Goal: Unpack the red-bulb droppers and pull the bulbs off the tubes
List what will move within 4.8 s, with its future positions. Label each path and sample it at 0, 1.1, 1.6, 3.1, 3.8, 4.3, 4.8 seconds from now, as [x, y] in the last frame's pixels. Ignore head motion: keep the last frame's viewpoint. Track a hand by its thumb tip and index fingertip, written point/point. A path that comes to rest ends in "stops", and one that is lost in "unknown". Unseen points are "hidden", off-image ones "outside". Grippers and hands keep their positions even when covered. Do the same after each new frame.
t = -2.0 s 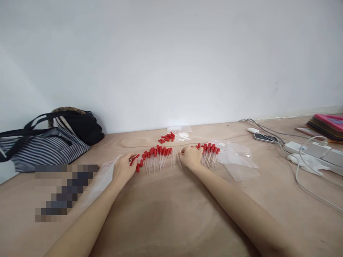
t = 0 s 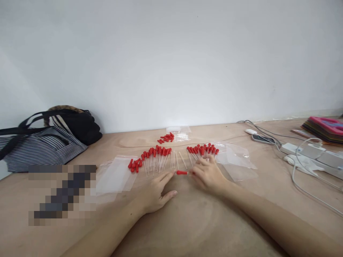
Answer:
red rubber bulb: [182, 173] [180, 185] [153, 161] hidden hidden hidden hidden
clear dropper tube: [191, 173] [188, 185] [191, 165] hidden hidden hidden hidden
red rubber bulb: hidden hidden hidden hidden [184, 153] [177, 180] [177, 182]
clear dropper tube: hidden hidden hidden hidden [191, 159] [184, 181] [184, 182]
left hand: [175, 192]/[177, 172] [178, 184]/[178, 188] [152, 162]/[156, 160] [175, 193]/[182, 185] [173, 187]/[178, 173] [176, 181]/[179, 180] [177, 180]/[178, 183]
right hand: [191, 171]/[191, 173] [185, 183]/[189, 187] [189, 164]/[189, 168] [195, 151]/[200, 154] [193, 157]/[196, 161] [185, 180]/[187, 181] [186, 180]/[185, 184]

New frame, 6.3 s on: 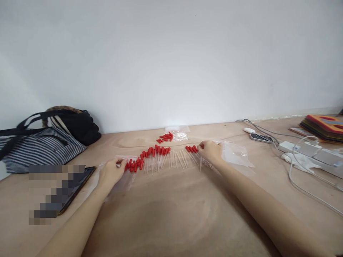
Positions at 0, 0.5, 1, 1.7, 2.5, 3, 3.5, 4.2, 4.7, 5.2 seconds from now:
red rubber bulb: hidden hidden [182, 146] [177, 181] [166, 176] [124, 161] hidden hidden hidden hidden
clear dropper tube: hidden [192, 158] [188, 155] [184, 182] [187, 170] [186, 157] hidden hidden hidden hidden
left hand: [128, 159]/[127, 162] [174, 184]/[175, 185] [171, 182]/[175, 175] [175, 181]/[177, 184] [165, 176]/[169, 175] [127, 162]/[125, 159] unknown
right hand: [199, 147]/[199, 150] [190, 157]/[196, 157] [188, 155]/[192, 161] [183, 179]/[181, 181] [190, 172]/[187, 171] [188, 150]/[189, 154] [194, 146]/[195, 149] [198, 156]/[202, 158] [196, 155]/[202, 157] [188, 163]/[192, 166]

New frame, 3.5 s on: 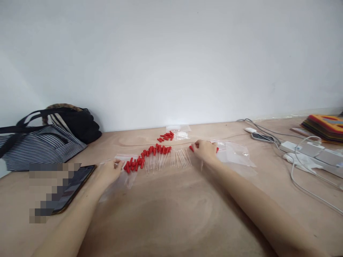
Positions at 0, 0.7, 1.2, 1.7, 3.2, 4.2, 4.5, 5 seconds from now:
red rubber bulb: hidden hidden hidden [181, 162] [125, 158] [121, 170] stops
clear dropper tube: hidden hidden hidden [191, 165] [188, 156] hidden hidden hidden
right hand: [195, 145]/[195, 148] [199, 155]/[203, 157] [197, 154]/[203, 156] [189, 162]/[193, 165] [191, 150]/[192, 154] [205, 152]/[208, 155] [205, 150]/[209, 152] [203, 148]/[207, 150]

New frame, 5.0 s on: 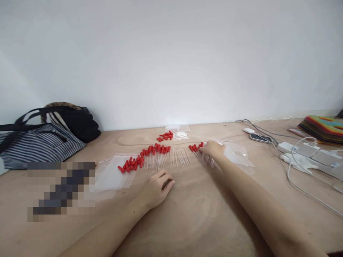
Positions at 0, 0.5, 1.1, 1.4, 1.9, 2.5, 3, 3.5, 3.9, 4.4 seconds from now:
red rubber bulb: [202, 144] [176, 175] [178, 180] [165, 172] [148, 161] [131, 163] hidden hidden hidden hidden
clear dropper tube: hidden [186, 174] [185, 180] [190, 171] [188, 155] hidden hidden hidden hidden hidden
red rubber bulb: hidden hidden hidden hidden hidden hidden hidden [206, 143] [177, 161] [175, 180]
clear dropper tube: hidden hidden hidden hidden hidden hidden hidden [208, 153] [186, 163] [182, 181]
left hand: [172, 181]/[173, 184] [174, 181]/[176, 167] [179, 179]/[178, 180] [166, 172]/[168, 173] [148, 162]/[151, 158] [141, 166]/[133, 168] [173, 184]/[175, 180] [172, 184]/[174, 181] [169, 178]/[171, 164] [175, 180]/[174, 182]
right hand: [202, 148]/[206, 151] [187, 172]/[188, 176] [181, 179]/[182, 180] [190, 169]/[189, 170] [189, 151]/[190, 154] [202, 149]/[202, 151] [207, 148]/[211, 152] [205, 146]/[209, 150] [184, 161]/[188, 164] [178, 178]/[180, 181]

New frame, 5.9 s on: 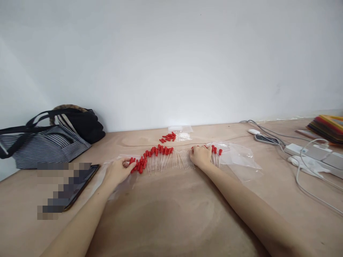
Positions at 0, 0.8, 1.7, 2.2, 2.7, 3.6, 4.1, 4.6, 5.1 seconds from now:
red rubber bulb: hidden [194, 149] [176, 176] [178, 179] [159, 166] [134, 163] hidden hidden hidden
clear dropper tube: hidden [199, 158] [185, 173] [185, 178] [195, 162] [194, 156] hidden hidden hidden
red rubber bulb: hidden hidden [220, 151] [220, 151] [220, 151] [220, 151] [219, 150] [218, 151] [188, 155]
clear dropper tube: hidden hidden [219, 162] [219, 162] [219, 162] [219, 162] [220, 162] [219, 161] [197, 160]
left hand: [134, 162]/[130, 161] [178, 187]/[181, 181] [174, 177]/[176, 173] [177, 178]/[178, 179] [158, 165]/[160, 165] [143, 161]/[142, 158] [177, 193]/[182, 181] [178, 193]/[182, 181] [174, 185]/[177, 168]
right hand: [193, 152]/[193, 154] [198, 155]/[203, 160] [190, 171]/[193, 174] [186, 176]/[187, 178] [195, 162]/[196, 164] [196, 150]/[196, 153] [215, 153]/[218, 156] [218, 156]/[222, 158] [198, 160]/[197, 162]

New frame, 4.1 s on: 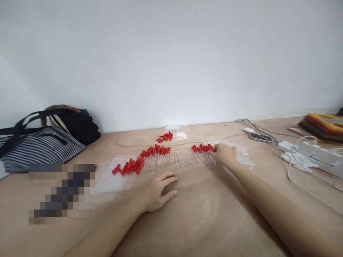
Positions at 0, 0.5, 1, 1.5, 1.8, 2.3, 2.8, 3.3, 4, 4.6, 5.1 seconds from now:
red rubber bulb: [215, 149] [214, 150] [184, 154] [172, 179] [172, 181] [169, 177] [169, 177] [129, 157] hidden hidden hidden
clear dropper tube: [216, 161] [215, 160] [193, 159] [180, 179] [179, 180] [191, 155] [190, 158] hidden hidden hidden hidden
red-bulb dropper: hidden hidden hidden hidden hidden hidden hidden hidden hidden [209, 152] [181, 173]
left hand: [174, 193]/[179, 181] [175, 192]/[179, 181] [171, 185]/[174, 168] [173, 180]/[172, 184] [171, 180]/[170, 185] [170, 178]/[173, 177] [167, 176]/[172, 179] [134, 157]/[132, 156] [174, 192]/[177, 180] [174, 192]/[177, 180] [173, 181]/[174, 165]
right hand: [211, 152]/[214, 155] [214, 155]/[218, 157] [194, 159]/[194, 161] [180, 177]/[180, 179] [179, 179]/[181, 180] [191, 152]/[191, 156] [191, 152]/[192, 154] [202, 155]/[202, 158] [208, 153]/[214, 159] [207, 153]/[210, 157] [190, 170]/[193, 175]

